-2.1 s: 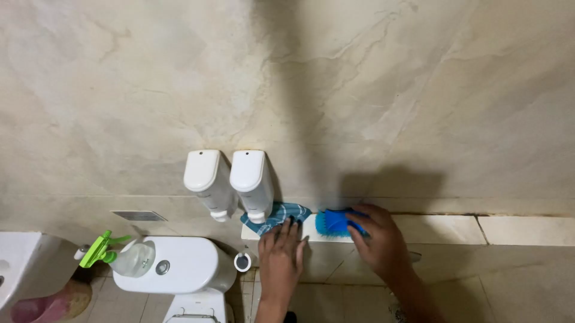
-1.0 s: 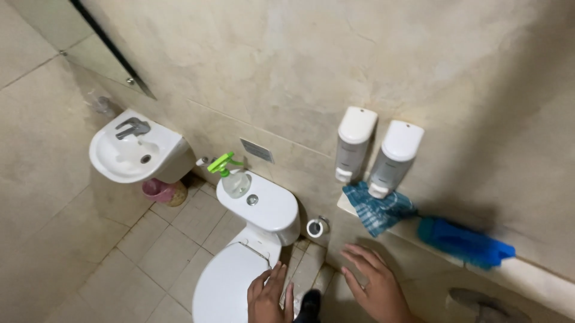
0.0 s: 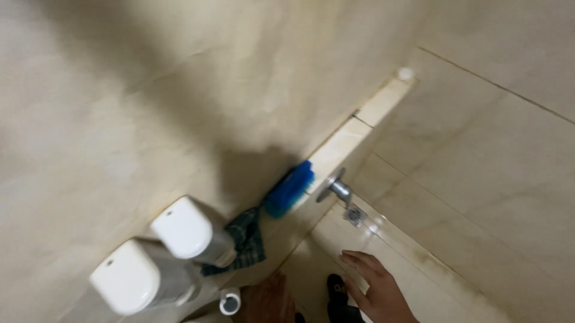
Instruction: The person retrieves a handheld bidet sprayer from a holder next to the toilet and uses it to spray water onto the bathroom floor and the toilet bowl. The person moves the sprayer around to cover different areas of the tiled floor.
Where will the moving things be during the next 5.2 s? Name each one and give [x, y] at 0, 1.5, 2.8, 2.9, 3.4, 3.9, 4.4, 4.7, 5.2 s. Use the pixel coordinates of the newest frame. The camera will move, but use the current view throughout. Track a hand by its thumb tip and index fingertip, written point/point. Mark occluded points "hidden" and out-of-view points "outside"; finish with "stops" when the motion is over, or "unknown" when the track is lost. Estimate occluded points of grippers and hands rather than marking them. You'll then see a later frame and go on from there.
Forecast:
right hand: [345, 279]/[339, 253] outside outside outside outside outside outside outside outside

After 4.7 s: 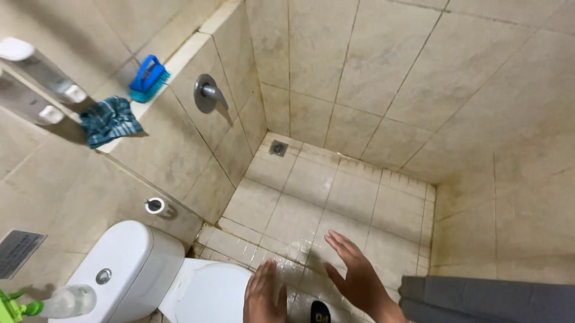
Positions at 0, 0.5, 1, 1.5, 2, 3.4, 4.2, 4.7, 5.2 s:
left hand: [281, 286]/[271, 261] [233, 310]/[222, 285] [172, 316]/[165, 289] [163, 295]/[151, 270] [132, 306]/[118, 285] outside outside outside outside
right hand: [325, 266]/[325, 236] [269, 289]/[272, 255] [188, 313]/[196, 278] [168, 289]/[172, 255] [139, 303]/[140, 270] outside/[67, 317] outside outside outside

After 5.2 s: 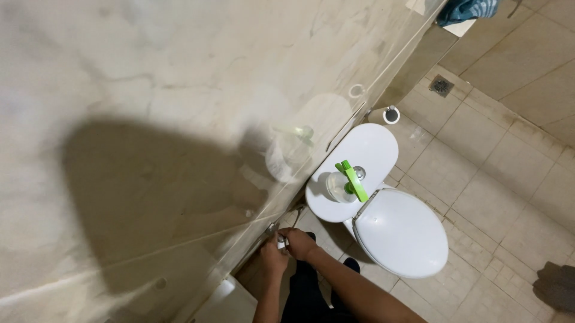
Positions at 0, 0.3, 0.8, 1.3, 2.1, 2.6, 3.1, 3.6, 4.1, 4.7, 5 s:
white and chrome handheld bidet sprayer: [281, 242] [282, 241] [281, 243] [328, 240] [449, 257] [516, 272] [490, 227] [481, 238] [492, 240] [474, 226] [471, 225]
left hand: [285, 251]/[278, 231] [284, 248]/[279, 233] [285, 249]/[281, 236] [337, 246]/[334, 235] [426, 268]/[426, 253] [490, 304]/[491, 287] [478, 251]/[477, 237] [463, 265]/[455, 261] [481, 274]/[473, 276] [475, 266]/[470, 271] [471, 264]/[466, 270]
right hand: [286, 251]/[279, 235] [286, 248]/[281, 236] [287, 258]/[280, 238] [320, 252]/[322, 242] [446, 258]/[450, 258] [527, 274]/[530, 278] [510, 227]/[520, 233] [514, 235]/[508, 244] [518, 242]/[509, 250] [497, 230]/[490, 240] [493, 230]/[487, 238]

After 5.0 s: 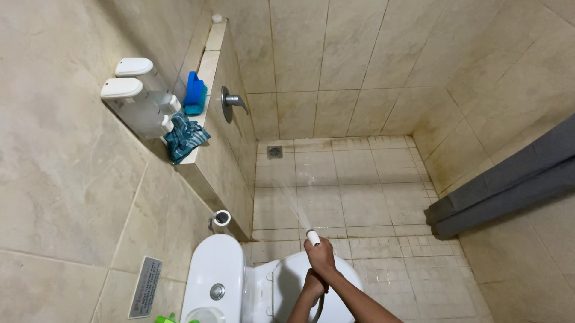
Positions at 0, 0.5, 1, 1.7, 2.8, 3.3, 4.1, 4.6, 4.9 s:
white and chrome handheld bidet sprayer: [314, 238] [322, 240] [333, 240] [332, 242] [374, 266] [366, 261] [305, 238] stops
left hand: [329, 270]/[329, 279] [331, 274]/[330, 282] [336, 261]/[332, 258] [338, 263]/[334, 258] [370, 289]/[370, 285] [360, 286]/[359, 287] [316, 256]/[313, 253] [313, 259]/[311, 258] [315, 263]/[314, 264]
right hand: [308, 240]/[311, 249] [314, 241]/[318, 250] [323, 235]/[326, 245] [322, 237]/[324, 246] [367, 256]/[368, 268] [357, 254]/[357, 264] [292, 235]/[298, 245] stops

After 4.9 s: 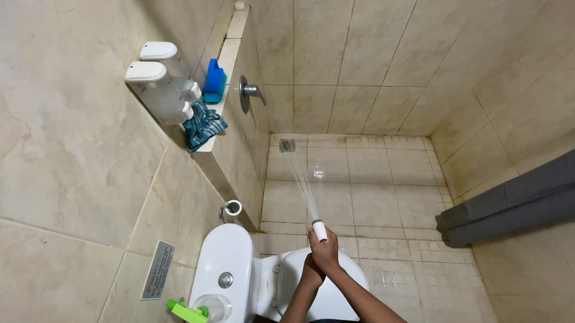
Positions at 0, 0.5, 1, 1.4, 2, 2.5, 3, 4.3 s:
white and chrome handheld bidet sprayer: [320, 231] [325, 232] [337, 237] [363, 251] [396, 284] [432, 278] [440, 276] [414, 267]
left hand: [328, 258]/[327, 260] [331, 265]/[331, 268] [335, 269]/[334, 274] [353, 280]/[350, 282] [382, 303]/[384, 300] [409, 298]/[408, 296] [419, 301]/[416, 300] [399, 296]/[394, 299]
right hand: [310, 229]/[314, 239] [315, 231]/[318, 242] [327, 235]/[328, 246] [354, 243]/[353, 254] [391, 271]/[388, 282] [426, 268]/[420, 281] [436, 267]/[434, 281] [409, 256]/[407, 269]

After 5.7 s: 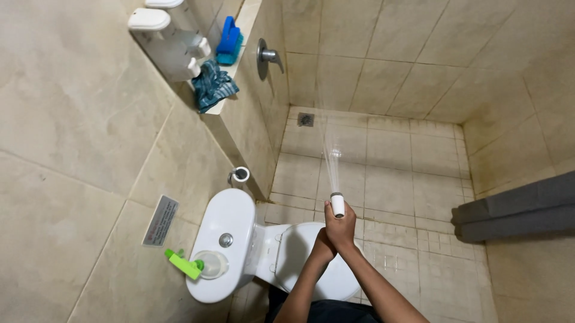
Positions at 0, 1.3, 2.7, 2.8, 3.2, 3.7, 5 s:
white and chrome handheld bidet sprayer: [338, 205] [365, 226] [439, 290] [437, 291] [423, 286] [413, 280] [388, 271]
left hand: [342, 234]/[341, 237] [359, 257]/[358, 260] [407, 315]/[403, 320] [405, 315]/[398, 321] [401, 309]/[395, 313] [396, 300]/[393, 304] [368, 298]/[363, 304]
right hand: [327, 202]/[331, 213] [355, 219]/[356, 231] [432, 280]/[424, 291] [430, 282]/[422, 292] [402, 280]/[409, 290] [393, 272]/[396, 280] [371, 268]/[371, 267]

